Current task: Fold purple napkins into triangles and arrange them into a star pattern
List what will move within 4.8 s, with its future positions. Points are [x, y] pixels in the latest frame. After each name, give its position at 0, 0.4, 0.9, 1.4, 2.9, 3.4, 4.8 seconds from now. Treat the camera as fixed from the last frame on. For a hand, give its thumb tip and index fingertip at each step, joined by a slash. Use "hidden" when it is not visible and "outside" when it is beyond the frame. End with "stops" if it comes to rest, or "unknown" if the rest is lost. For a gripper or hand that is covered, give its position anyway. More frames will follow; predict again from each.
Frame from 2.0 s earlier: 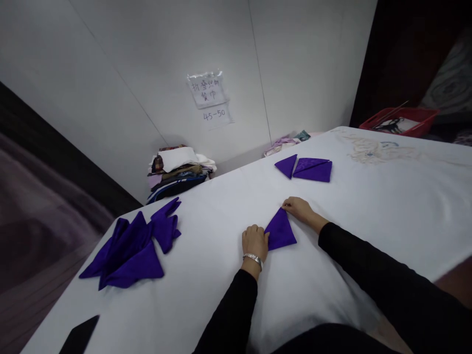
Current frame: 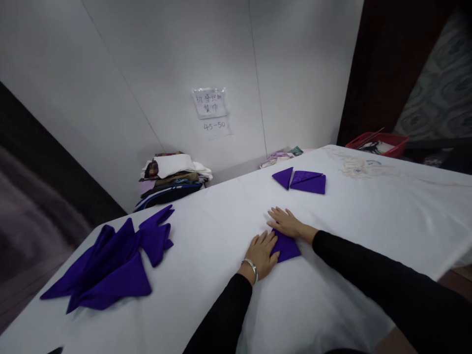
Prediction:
left hand: [279, 253]/[279, 237] [274, 254]/[272, 237] [253, 280]/[244, 258] [281, 285]/[268, 258] [255, 261]/[256, 265] [253, 263]/[256, 267] [288, 259]/[273, 237]

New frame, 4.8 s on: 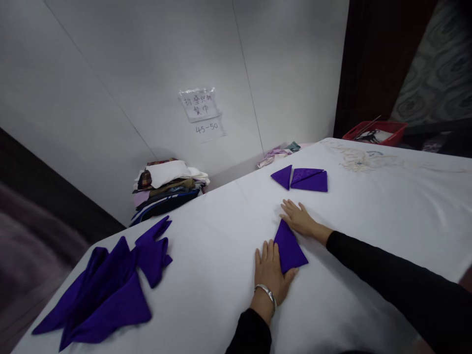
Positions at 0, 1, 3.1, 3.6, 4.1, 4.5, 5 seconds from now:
right hand: [280, 219]/[278, 209] [276, 256]/[268, 233] [286, 242]/[275, 225] [288, 232]/[278, 219] [304, 249]/[282, 241] stops

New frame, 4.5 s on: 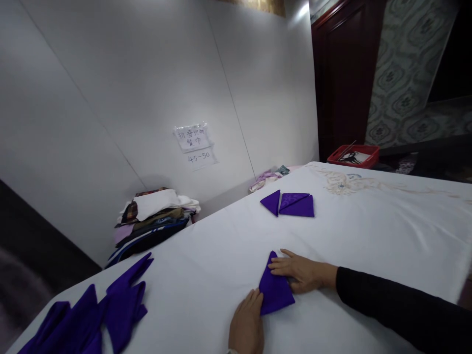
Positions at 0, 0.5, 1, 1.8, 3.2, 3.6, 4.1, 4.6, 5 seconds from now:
purple cloth napkin: [274, 289] [276, 294] [275, 299] [265, 293] [267, 299] [269, 303] [268, 302] [269, 305] [264, 304]
left hand: [251, 322]/[262, 295] [248, 322]/[262, 297] [243, 320]/[263, 296] [246, 314]/[258, 294] [240, 309]/[240, 302] [238, 313]/[242, 300] [238, 313]/[242, 305] [248, 317]/[252, 311] outside/[301, 312]
right hand: [291, 289]/[268, 276] [293, 285]/[269, 278] [295, 293]/[272, 283] [279, 287]/[267, 286] [289, 296]/[279, 289] [290, 301]/[284, 290] [303, 320]/[301, 314] [307, 321]/[310, 325] [304, 319]/[312, 328]

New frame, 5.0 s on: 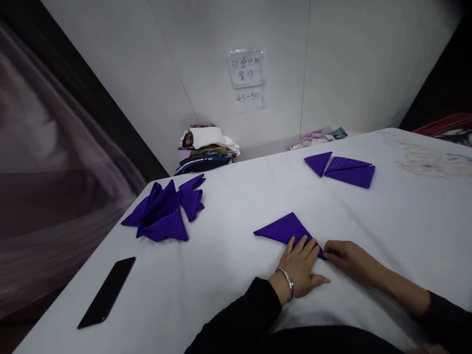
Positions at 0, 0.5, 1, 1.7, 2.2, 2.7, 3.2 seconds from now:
left hand: [332, 281]/[323, 247] [308, 265]/[308, 245] [257, 235]/[258, 231] [254, 230]/[258, 234] [288, 242]/[291, 223] [293, 248]/[293, 226] [294, 246]/[293, 225]
right hand: [324, 252]/[328, 259] [316, 277]/[308, 246] [316, 277]/[306, 246] [316, 276]/[305, 246] [314, 276]/[304, 243] [312, 236]/[304, 226] [297, 228]/[299, 229]

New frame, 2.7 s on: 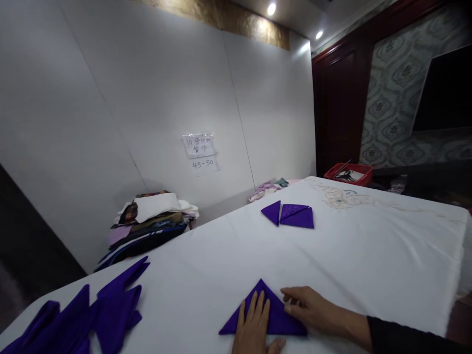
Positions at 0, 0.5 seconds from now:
right hand: [290, 311]/[279, 296] [273, 304]/[276, 303]

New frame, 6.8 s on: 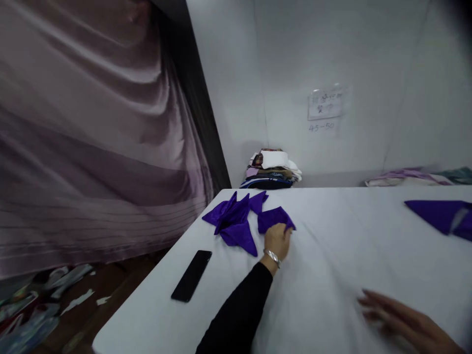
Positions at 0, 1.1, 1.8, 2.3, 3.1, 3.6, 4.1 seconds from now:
purple cloth napkin: [274, 220] [346, 294] [356, 288] [334, 278] [361, 300] [374, 305] [341, 184]
left hand: [289, 230]/[288, 238] [302, 239]/[297, 239] [370, 312]/[371, 320] [262, 233]/[268, 232] [275, 256]/[273, 260] [284, 228]/[280, 227] [273, 150]/[270, 155]

